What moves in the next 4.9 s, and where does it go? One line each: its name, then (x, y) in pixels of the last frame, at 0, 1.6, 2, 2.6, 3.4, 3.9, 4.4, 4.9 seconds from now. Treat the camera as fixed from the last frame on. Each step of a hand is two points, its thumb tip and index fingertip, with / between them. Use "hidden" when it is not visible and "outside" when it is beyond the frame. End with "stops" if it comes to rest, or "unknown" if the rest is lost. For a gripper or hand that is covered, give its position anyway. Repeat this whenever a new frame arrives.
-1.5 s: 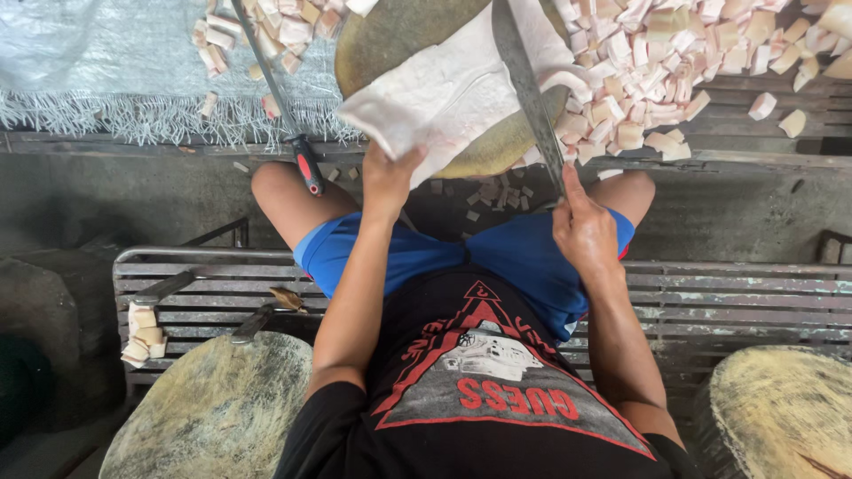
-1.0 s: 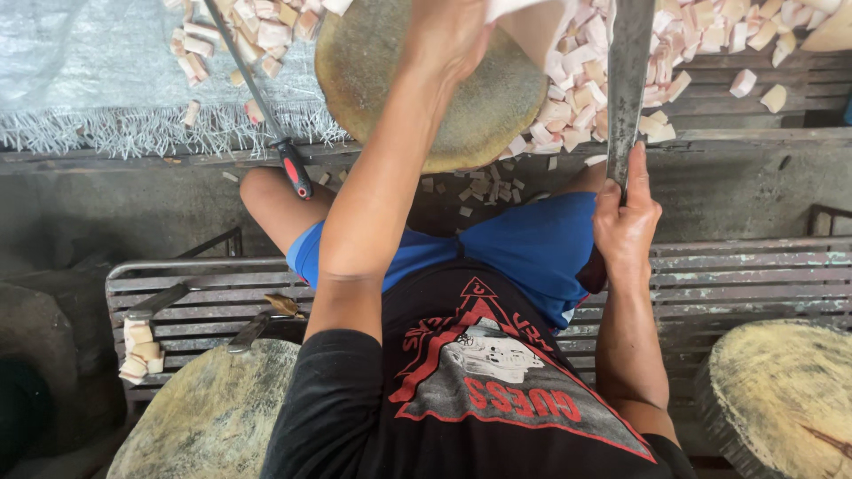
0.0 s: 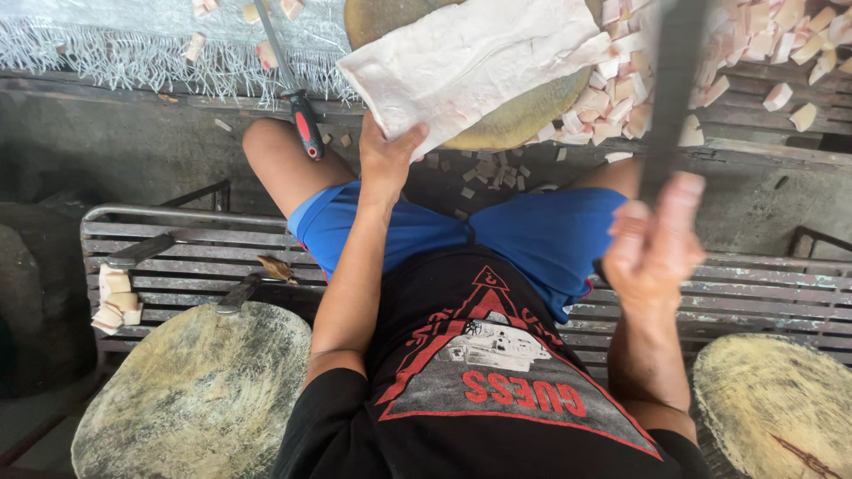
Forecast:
long machete knife: (674, 87) (527, 97) (637, 85) (635, 97) (539, 135) (632, 83) (546, 94) (791, 155)
large sheet of pork skin: (473, 60) (363, 77) (360, 38) outside stops
square piece of pork skin: hidden (541, 36) (541, 36) (556, 36) (473, 14) outside (496, 65) (500, 62)
left hand: (423, 126)/(401, 107) (366, 110)/(352, 63) unknown
right hand: (642, 212)/(687, 183) (568, 200)/(577, 156) (613, 203)/(644, 164) (613, 204)/(642, 169) (580, 238)/(589, 201) (630, 203)/(654, 164) (574, 214)/(588, 172) (620, 205)/(646, 173)

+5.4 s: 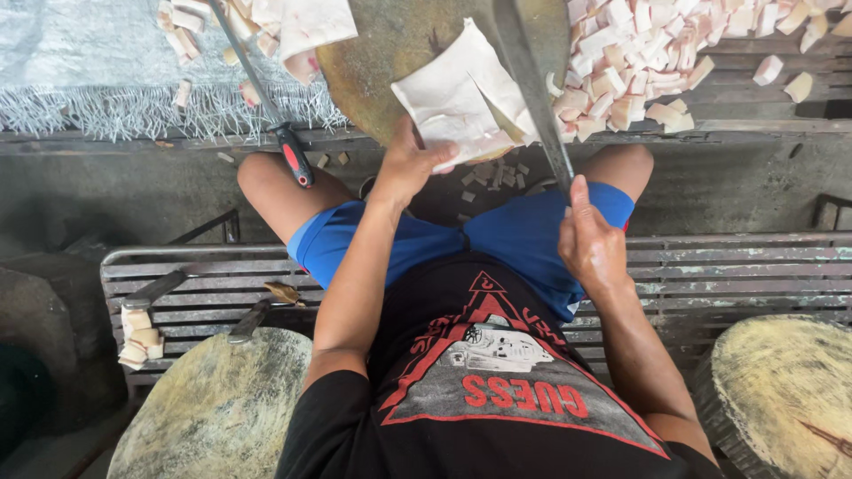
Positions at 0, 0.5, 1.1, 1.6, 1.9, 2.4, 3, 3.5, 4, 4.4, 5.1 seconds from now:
long machete knife: (535, 93) (644, 86) (538, 67) (538, 90) (511, 91) (528, 93) (510, 93) (486, 105) (666, 92) (687, 94) (648, 96)
square piece of pork skin: (463, 96) (464, 111) (430, 77) (482, 94) (470, 104) (464, 107) (457, 105) hidden hidden hidden hidden
bunch of pork skin strips: hidden hidden hidden hidden hidden hidden hidden (529, 72) (554, 64) (574, 20) outside
left hand: (452, 149)/(435, 117) (462, 162)/(441, 127) (416, 131)/(416, 66) (452, 115)/(443, 96) (449, 123)/(439, 106) (446, 122)/(441, 111) (450, 116)/(442, 103) (443, 131)/(417, 94) (460, 126)/(548, 39) (484, 102)/(597, 37) (433, 37)/outside
right hand: (570, 213)/(578, 173) (606, 210)/(650, 175) (570, 166)/(577, 121) (564, 200)/(577, 158) (559, 196)/(565, 153) (560, 208)/(566, 167) (547, 214)/(551, 171) (541, 213)/(539, 172) (635, 193)/(672, 149) (645, 201)/(682, 166) (614, 199)/(649, 162)

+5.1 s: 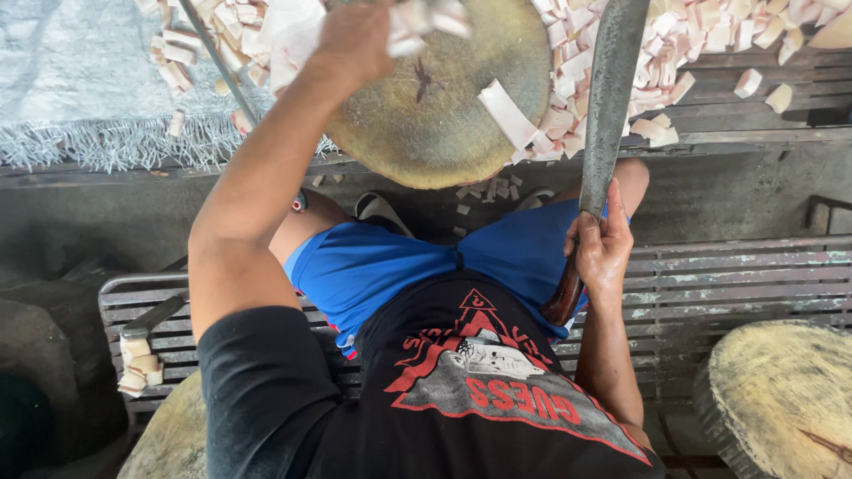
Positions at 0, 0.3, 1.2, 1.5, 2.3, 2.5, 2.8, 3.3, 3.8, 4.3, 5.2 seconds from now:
long machete knife: (608, 113) (582, 114) (520, 107) (576, 121) (500, 130) (469, 165) (534, 108) (569, 115) (540, 107) (529, 107) (497, 115)
bunch of pork skin strips: (423, 21) (324, 64) (324, 64) (324, 64) (324, 64) (324, 64) (324, 64) hidden hidden hidden hidden
pork skin strip: (507, 114) (500, 136) (468, 131) (470, 133) hidden hidden hidden hidden hidden hidden hidden
pork skin strip: hidden hidden hidden hidden hidden hidden (339, 63) (482, 135) (466, 141) (462, 145) (452, 144)
left hand: (394, 73)/(389, 20) (493, 147)/(520, 92) (452, 151)/(452, 128) (452, 153)/(451, 134) (374, 101)/(360, 67) (362, 100)/(346, 66) (373, 81)/(366, 49) (472, 157)/(462, 121) (442, 171)/(440, 136) (446, 164)/(442, 138) (450, 165)/(440, 141)
right hand: (586, 215)/(617, 177) (572, 213)/(601, 171) (561, 228)/(565, 185) (573, 226)/(586, 195) (552, 249)/(553, 211) (545, 258)/(538, 221) (569, 209)/(575, 170) (585, 218)/(602, 180) (572, 221)/(583, 185) (566, 223)/(573, 187) (550, 226)/(554, 192)

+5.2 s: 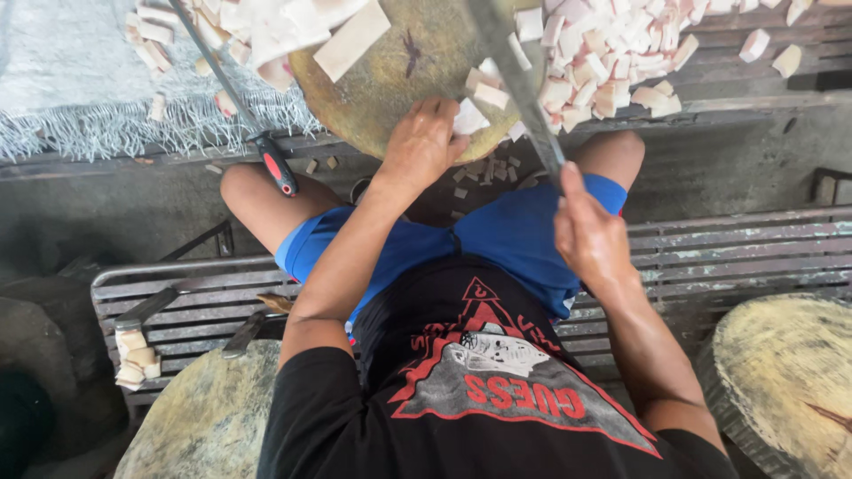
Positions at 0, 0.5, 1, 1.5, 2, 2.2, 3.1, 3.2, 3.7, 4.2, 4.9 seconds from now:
long machete knife: (518, 87) (511, 94) (532, 70) (579, 81) (528, 95) (570, 85) (481, 105) (513, 87) (509, 96) (528, 71) (566, 64)
pork skin strip: (351, 40) (368, 33) (389, 46) (482, 120) (478, 121) (478, 122) (462, 127) (461, 124) hidden hidden hidden
pork skin strip: hidden hidden hidden hidden hidden hidden hidden hidden hidden (370, 6) (490, 112)
left hand: (464, 140)/(455, 115) (380, 76)/(354, 34) (395, 76)/(390, 61) (455, 156)/(466, 118) (442, 155)/(450, 133) (441, 156)/(450, 137) (441, 148)/(446, 134) (440, 148)/(445, 135) (406, 117)/(411, 94) (356, 28)/outside (473, 125)/(479, 99)
right hand: (569, 203)/(575, 166) (558, 209)/(566, 168) (585, 182)/(587, 139) (599, 193)/(617, 151) (570, 212)/(577, 168) (589, 201)/(605, 160) (552, 217)/(548, 175) (565, 210)/(567, 173) (560, 219)/(564, 180) (573, 185)/(577, 145) (581, 181)/(602, 135)

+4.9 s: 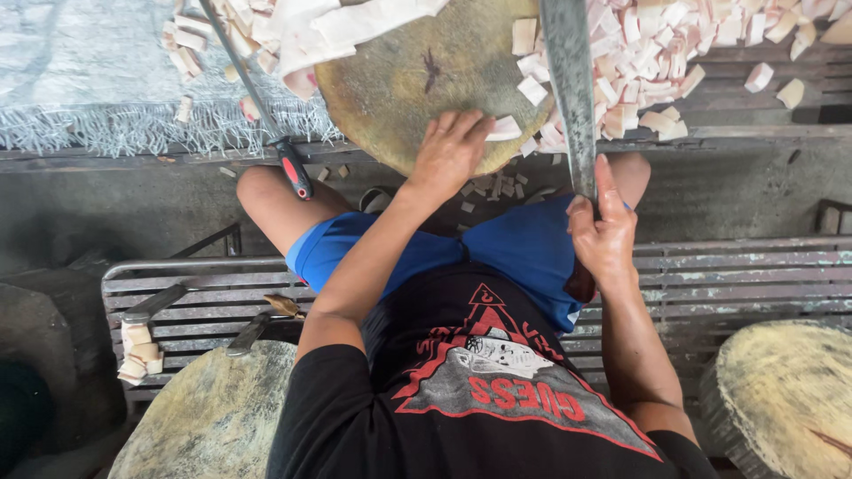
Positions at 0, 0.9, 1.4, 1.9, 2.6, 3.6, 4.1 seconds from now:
long machete knife: (572, 87) (492, 120) (486, 133) (499, 150) (546, 99) (602, 101) (585, 103)
pork skin strip: (498, 129) (479, 143) hidden hidden hidden hidden hidden
long pork skin strip: (379, 16) (379, 16) (379, 16) (405, 26) (466, 102) (497, 112) (483, 119)
left hand: (481, 140)/(488, 116) (452, 159)/(465, 149) (430, 131)/(437, 114) (383, 54)/(382, 9) (467, 86)/(470, 73) (460, 135)/(460, 111) (433, 153)/(442, 120)
right hand: (583, 198)/(606, 155) (551, 237)/(548, 196) (549, 237)/(546, 195) (564, 244)/(557, 205) (581, 206)/(588, 164) (603, 215)/(627, 179) (587, 214)/(611, 178)

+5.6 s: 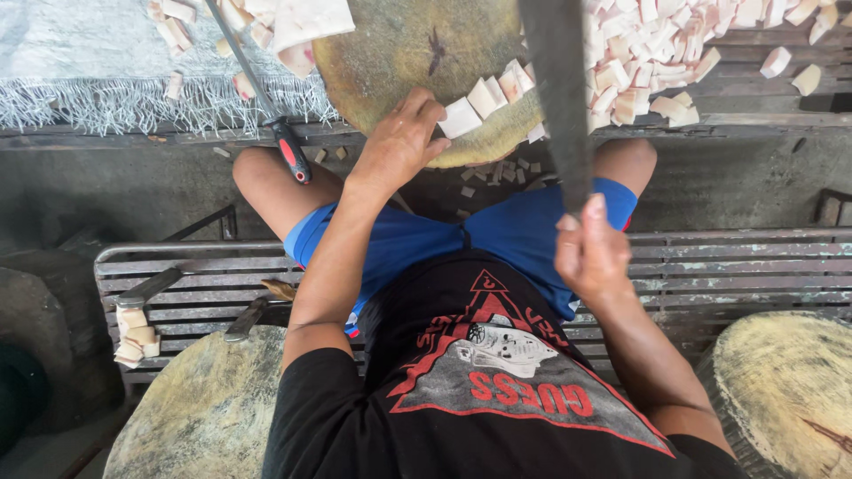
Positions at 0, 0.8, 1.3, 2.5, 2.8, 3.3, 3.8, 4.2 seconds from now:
long machete knife: (562, 93) (507, 88) (517, 75) (509, 110) (515, 108) (591, 90) (500, 97) (662, 101)
large sheet of pork skin: (313, 20) (319, 14) outside (442, 88) (426, 105) (453, 55) (432, 90) (434, 87)
left hand: (445, 147)/(439, 116) (314, 42)/outside (288, 3)/outside (432, 125)/(387, 67) (417, 138)/(414, 119) (450, 91)/(453, 67) (430, 139)/(433, 139) (430, 134)/(434, 135)
right hand: (568, 218)/(585, 184) (565, 190)/(564, 152) (569, 172)/(570, 126) (556, 218)/(562, 177) (561, 220)/(567, 176) (596, 196)/(619, 151) (560, 210)/(557, 169) (596, 205)/(632, 174)

